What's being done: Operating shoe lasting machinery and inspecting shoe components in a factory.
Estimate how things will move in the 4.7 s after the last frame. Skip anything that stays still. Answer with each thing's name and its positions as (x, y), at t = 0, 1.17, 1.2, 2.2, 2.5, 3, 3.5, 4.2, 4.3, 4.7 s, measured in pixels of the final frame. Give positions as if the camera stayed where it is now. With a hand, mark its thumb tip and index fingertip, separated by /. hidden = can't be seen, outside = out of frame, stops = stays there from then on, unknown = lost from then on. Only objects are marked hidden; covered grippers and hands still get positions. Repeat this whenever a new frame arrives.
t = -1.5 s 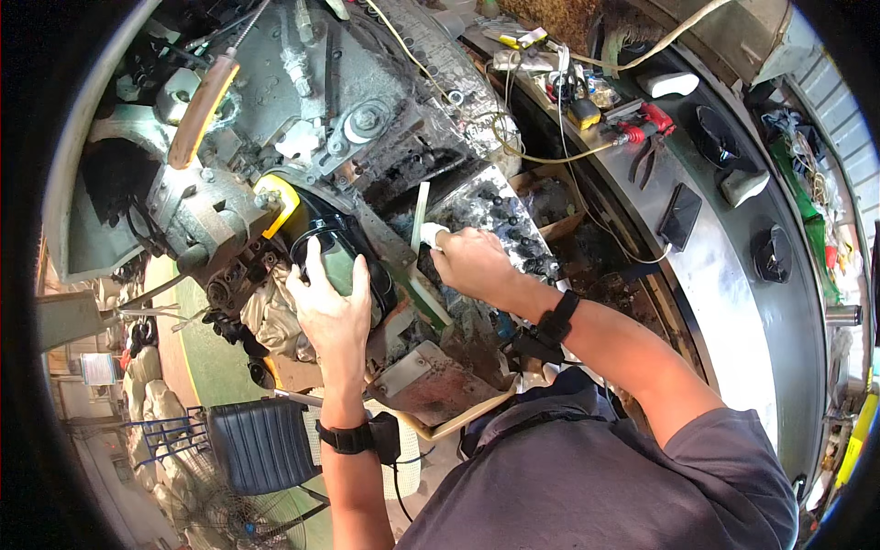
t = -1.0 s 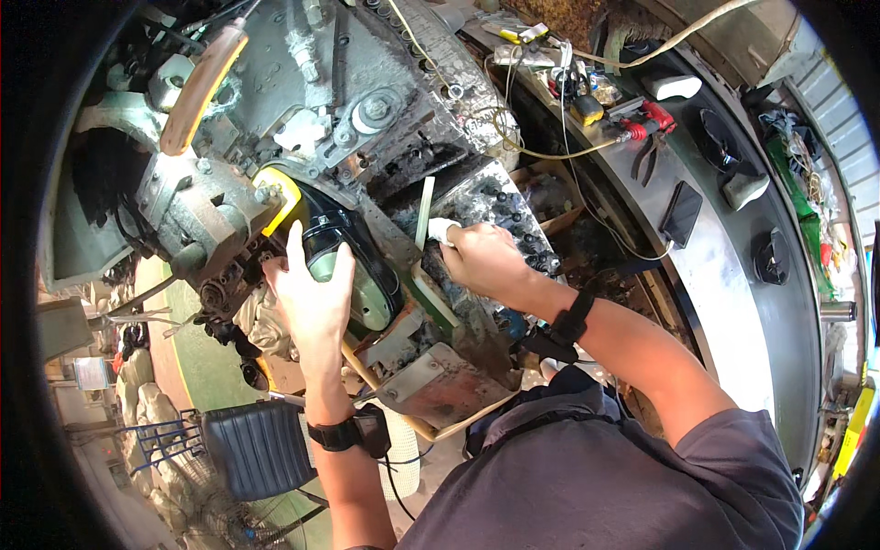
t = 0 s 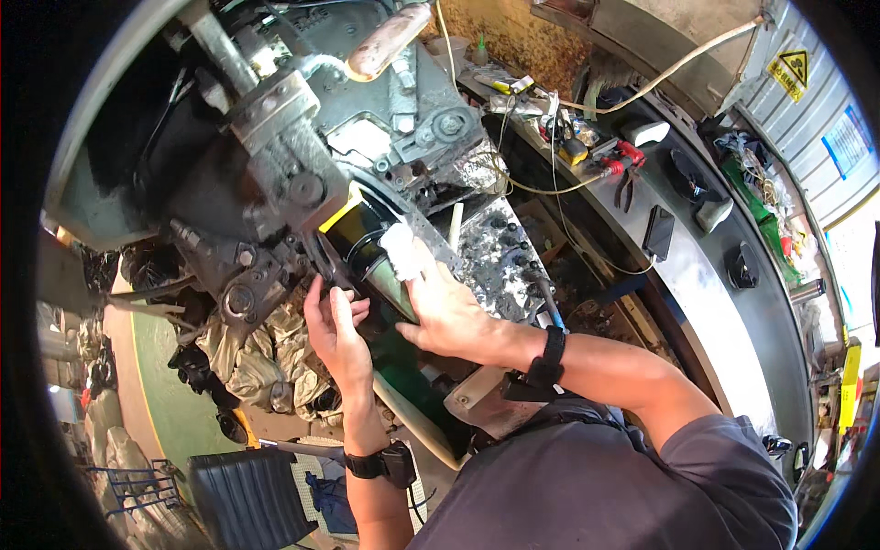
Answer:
black shoe on green last: (378, 264) (736, 301) (729, 303) (801, 388) stops
glossy black shoe upper: (741, 265) (741, 265) (741, 265) (738, 273) (742, 314) (754, 356) (776, 341) (780, 321) (776, 316) (759, 301)
green shoe last with white insole: (714, 214) (714, 214) (714, 214) (714, 214) (720, 233) (713, 251) (717, 322) (763, 312) (757, 310) (738, 318)
left hand: (336, 293)/(321, 276) (682, 281)/(644, 246) (691, 291)/(648, 251) (746, 297)/(751, 289) (726, 268)/(726, 249) (715, 259)/(735, 255) (754, 336)/(750, 333) (805, 288)/(806, 293) (802, 285)/(799, 288) (761, 261)/(763, 293)
right hand: (405, 325)/(406, 261) (725, 317)/(715, 292) (731, 319)/(715, 302) (739, 287)/(735, 294) (754, 337)/(751, 337) (749, 380)/(747, 380) (781, 357)/(784, 350) (781, 355)/(783, 351) (783, 340)/(786, 340) (770, 338)/(768, 336)

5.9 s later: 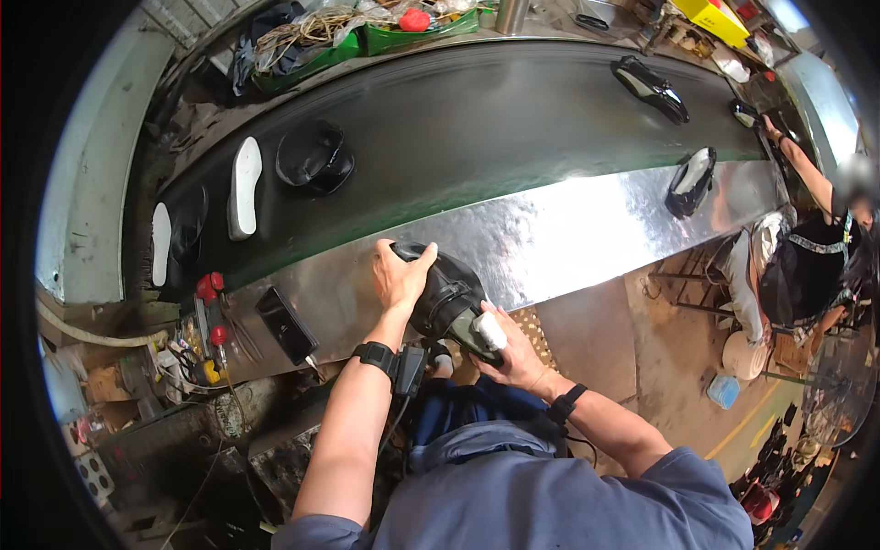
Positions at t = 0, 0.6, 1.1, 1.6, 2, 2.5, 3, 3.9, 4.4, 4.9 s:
glossy black shoe upper: (440, 289) (368, 340) outside outside outside outside outside outside outside outside
green shoe last with white insole: (470, 327) (423, 404) outside outside outside outside outside outside outside outside
left hand: (429, 247)/(396, 247) (323, 287)/(304, 301) outside outside outside outside outside outside outside outside
right hand: (477, 358)/(482, 317) (406, 324)/(403, 311) (304, 545)/(281, 521) outside outside outside outside outside outside outside/(284, 547)

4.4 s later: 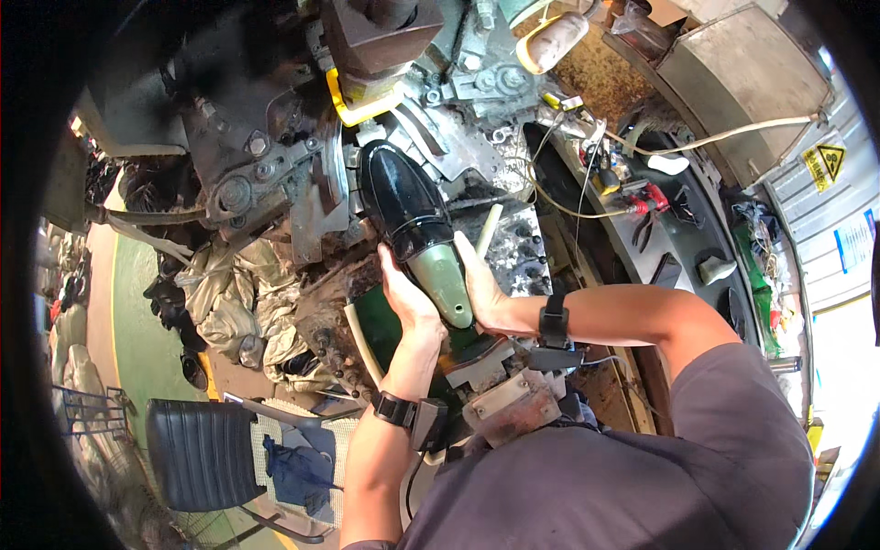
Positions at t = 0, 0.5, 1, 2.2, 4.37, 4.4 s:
green shoe last with white insole: (441, 282) (417, 270) (472, 250) stops
glossy black shoe upper: (732, 312) (732, 312) (732, 312) (754, 396) (789, 377) (788, 378)
green shoe last with white insole: (715, 269) (715, 269) (715, 269) (718, 278) (781, 400) (779, 402)
left hand: (376, 247)/(407, 229) (367, 249)/(374, 243) (475, 268)/(454, 256) (698, 288)/(706, 262) (776, 379)/(769, 381) (776, 382)/(767, 383)
right hand: (458, 232)/(420, 252) (518, 251)/(510, 243) (688, 321)/(684, 317) (736, 405)/(729, 407) (774, 394)/(770, 388) (775, 393)/(768, 387)

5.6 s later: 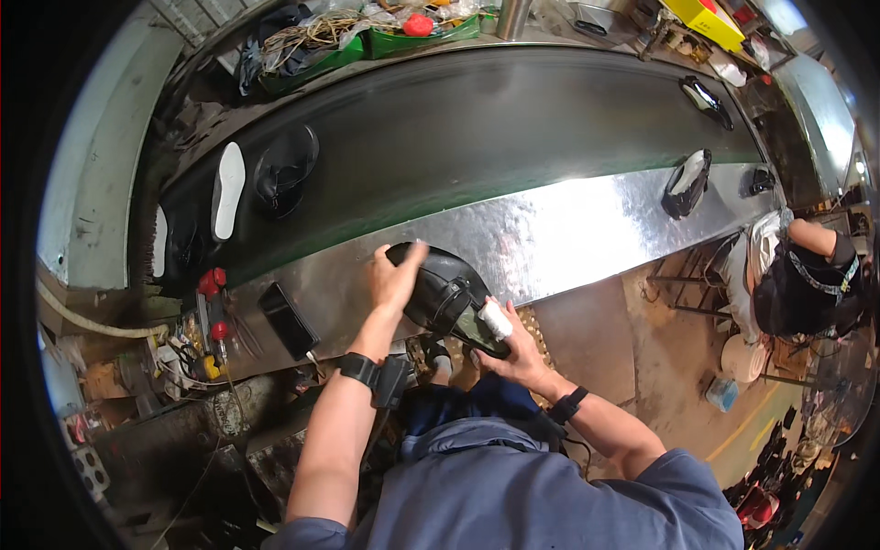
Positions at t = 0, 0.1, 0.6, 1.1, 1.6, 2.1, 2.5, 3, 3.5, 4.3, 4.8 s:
glossy black shoe upper: (440, 287) (448, 290) (435, 292) (321, 433) outside outside outside outside stops
green shoe last with white insole: (476, 327) (480, 330) (480, 340) (429, 434) outside outside outside outside outside outside outside
left hand: (419, 249)/(391, 245) (439, 254)/(397, 245) (415, 243)/(391, 248) (286, 341)/(267, 354) outside outside outside outside outside outside outside
right hand: (481, 353)/(487, 311) (483, 354)/(492, 311) (485, 370)/(491, 302) (392, 358)/(380, 322) outside/(284, 541) outside outside outside outside outside outside

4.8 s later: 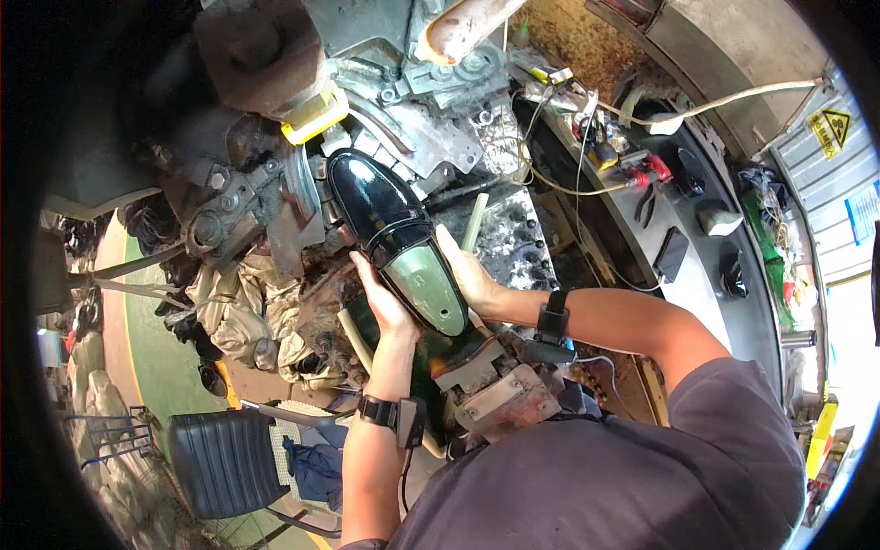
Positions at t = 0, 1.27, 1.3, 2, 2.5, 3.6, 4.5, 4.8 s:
glossy black shoe upper: hidden outside outside (761, 404) (787, 419) stops
green shoe last with white insole: hidden outside outside (763, 395) (786, 414) stops
glossy black shoe upper: (377, 206) (383, 231) (383, 231) (383, 231) (383, 231) (383, 231) (385, 229) (474, 260)
green shoe last with white insole: (428, 287) (417, 289) (417, 289) (417, 289) (417, 289) (417, 289) (378, 276) (472, 292)
left hand: (351, 255)/(390, 230) (277, 390)/(312, 349) (296, 381)/(337, 341) (684, 342)/(682, 335) (716, 306)/(716, 302) (724, 266)/(722, 265) (425, 277)/(336, 270) (481, 268)/(434, 259)
right hand: (443, 228)/(411, 263) (516, 485)/(520, 446) (526, 486)/(543, 444) (758, 412)/(748, 406) (714, 356)/(682, 341) (717, 312)/(707, 295) (706, 307)/(694, 293) (687, 295)/(670, 287)

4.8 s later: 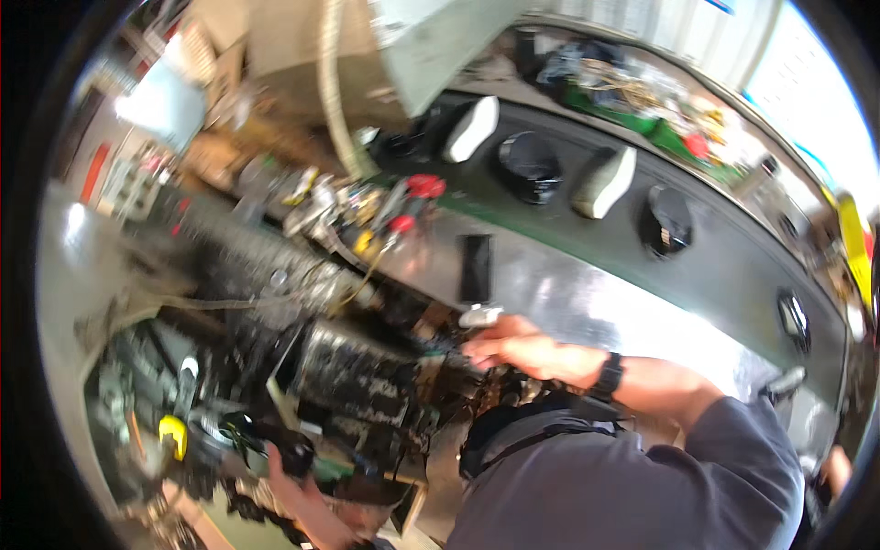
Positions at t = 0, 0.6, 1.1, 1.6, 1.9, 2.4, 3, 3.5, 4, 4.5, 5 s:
glossy black shoe upper: (268, 443) (638, 304) (775, 323) stops
green shoe last with white insole: (282, 461) (624, 314) (772, 319) stops
glossy black shoe upper: (667, 220) (667, 220) (667, 220) (680, 229) (698, 227) (679, 342) (759, 334) (733, 337) (731, 325) (687, 347) (654, 337)
green shoe last with white insole: (605, 181) (605, 181) (605, 181) (605, 181) (605, 181) (646, 196) (655, 310) (723, 382) (707, 387) (672, 401) (668, 407)
left hand: (271, 448)/(264, 445) (535, 336)/(530, 325) (548, 351)/(553, 318) (550, 343)/(555, 314) (568, 338)/(568, 310) (630, 243)/(612, 202) (596, 339)/(618, 343) (672, 421)/(684, 390) (670, 420)/(676, 379) (646, 299)/(653, 307) (637, 273)/(665, 286)
right hand: (470, 345)/(465, 335) (699, 292)/(706, 279) (691, 271)/(708, 273) (689, 240)/(684, 259) (697, 249)/(693, 258) (676, 409)/(672, 401) (697, 349)/(707, 350) (666, 321)/(680, 313) (660, 310)/(671, 305) (664, 338)/(682, 332) (659, 339)/(671, 322)

